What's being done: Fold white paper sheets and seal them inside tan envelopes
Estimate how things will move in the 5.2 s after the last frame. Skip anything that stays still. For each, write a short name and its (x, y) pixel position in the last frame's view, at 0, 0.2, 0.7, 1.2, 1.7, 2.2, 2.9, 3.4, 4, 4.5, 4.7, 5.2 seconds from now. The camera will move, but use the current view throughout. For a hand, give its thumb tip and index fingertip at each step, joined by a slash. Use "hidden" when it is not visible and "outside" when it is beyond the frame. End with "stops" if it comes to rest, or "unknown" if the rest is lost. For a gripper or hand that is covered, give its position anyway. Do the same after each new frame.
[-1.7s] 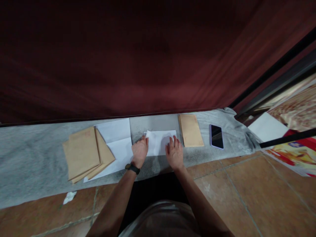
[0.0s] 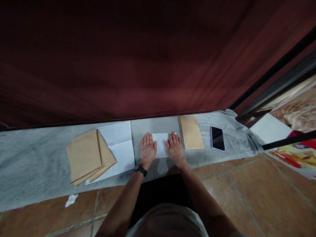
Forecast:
left hand: (155, 143)/(151, 135) (151, 142)/(146, 135) (159, 147)/(157, 138) (156, 147)/(156, 138) (156, 147)/(153, 138) (160, 151)/(158, 141) (155, 156)/(151, 146) (155, 155)/(150, 145) (167, 144)/(164, 135) unknown
right hand: (166, 142)/(170, 135) (167, 143)/(171, 135) (167, 142)/(172, 134) (158, 144)/(159, 137) (167, 143)/(172, 135) (168, 143)/(173, 135) (161, 150)/(163, 141) (168, 154)/(172, 144) (169, 154)/(172, 144) (165, 150)/(166, 141) (160, 145)/(160, 138) (165, 142)/(169, 134)

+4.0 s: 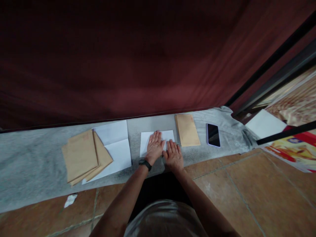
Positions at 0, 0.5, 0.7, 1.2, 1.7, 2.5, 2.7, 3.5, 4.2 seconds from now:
right hand: (165, 152)/(168, 142) (161, 148)/(162, 139) (156, 143)/(156, 137) (161, 140)/(165, 132) (162, 140)/(165, 132) (163, 157)/(166, 146) (166, 157)/(170, 147) (161, 154)/(161, 145) (165, 151)/(169, 142)

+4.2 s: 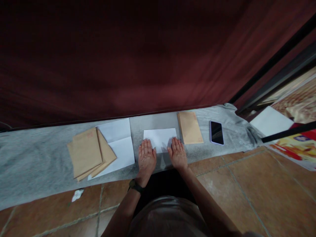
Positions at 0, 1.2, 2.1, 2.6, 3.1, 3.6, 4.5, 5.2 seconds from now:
left hand: (154, 151)/(150, 141) (158, 143)/(157, 134) (149, 141)/(146, 135) (148, 142)/(146, 140) (147, 144)/(147, 145) (145, 145)/(142, 141) (151, 150)/(144, 140) (148, 153)/(145, 143)
right hand: (168, 149)/(172, 139) (163, 140)/(165, 133) (166, 137)/(172, 129) (167, 137)/(172, 129) (168, 137)/(171, 130) (165, 144)/(166, 135) (170, 147)/(165, 150) (162, 162)/(161, 152)

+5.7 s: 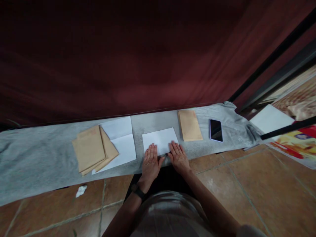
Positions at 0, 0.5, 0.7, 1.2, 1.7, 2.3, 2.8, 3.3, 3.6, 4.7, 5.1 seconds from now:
left hand: (162, 158)/(156, 146) (157, 155)/(153, 144) (161, 150)/(162, 140) (153, 148)/(149, 139) (159, 143)/(159, 134) (153, 142)/(148, 133) (152, 142)/(146, 134) (153, 139)/(150, 132) (153, 136)/(151, 132) (148, 152)/(149, 150) (158, 149)/(159, 143)
right hand: (169, 154)/(170, 144) (171, 151)/(171, 141) (162, 148)/(159, 139) (167, 145)/(169, 136) (159, 139)/(158, 133) (164, 137)/(167, 129) (163, 149)/(164, 139) (171, 152)/(175, 142) (171, 152)/(175, 142) (173, 157)/(166, 147) (171, 156)/(164, 149)

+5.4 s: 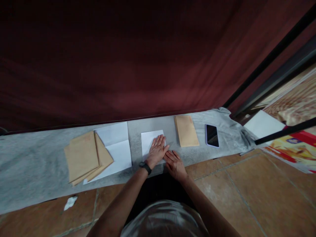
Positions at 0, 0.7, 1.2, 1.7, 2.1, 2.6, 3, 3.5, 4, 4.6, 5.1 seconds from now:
left hand: (167, 146)/(165, 138) (156, 168)/(157, 157) (154, 168)/(155, 157) (156, 165)/(154, 154) (169, 148)/(168, 140) (151, 149)/(147, 140) (150, 168)/(149, 157) (146, 169)/(154, 160) (146, 167)/(153, 160) (145, 168)/(148, 166) (145, 162)/(145, 164)
right hand: (167, 164)/(162, 156) (167, 163)/(161, 156) (155, 165)/(153, 154) (164, 161)/(163, 150) (163, 161)/(163, 152) unknown

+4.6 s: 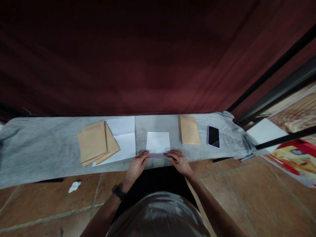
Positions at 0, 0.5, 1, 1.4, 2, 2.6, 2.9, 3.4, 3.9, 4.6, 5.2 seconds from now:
left hand: (148, 159)/(150, 158) (148, 153)/(148, 155) (148, 144)/(147, 146) (148, 143)/(147, 145) (148, 141)/(146, 142) (148, 140)/(146, 141) (148, 140)/(146, 140) (148, 140)/(146, 140) (158, 145)/(156, 140) (157, 151)/(154, 142) (157, 151)/(154, 142)
right hand: (170, 158)/(166, 155) (171, 152)/(169, 153) (169, 144)/(170, 144) (168, 142)/(170, 144) (168, 140)/(171, 141) (163, 146)/(163, 139) (158, 153)/(157, 144) (157, 154)/(157, 145) (159, 153)/(157, 145) (163, 147)/(165, 139) (164, 146)/(167, 137)

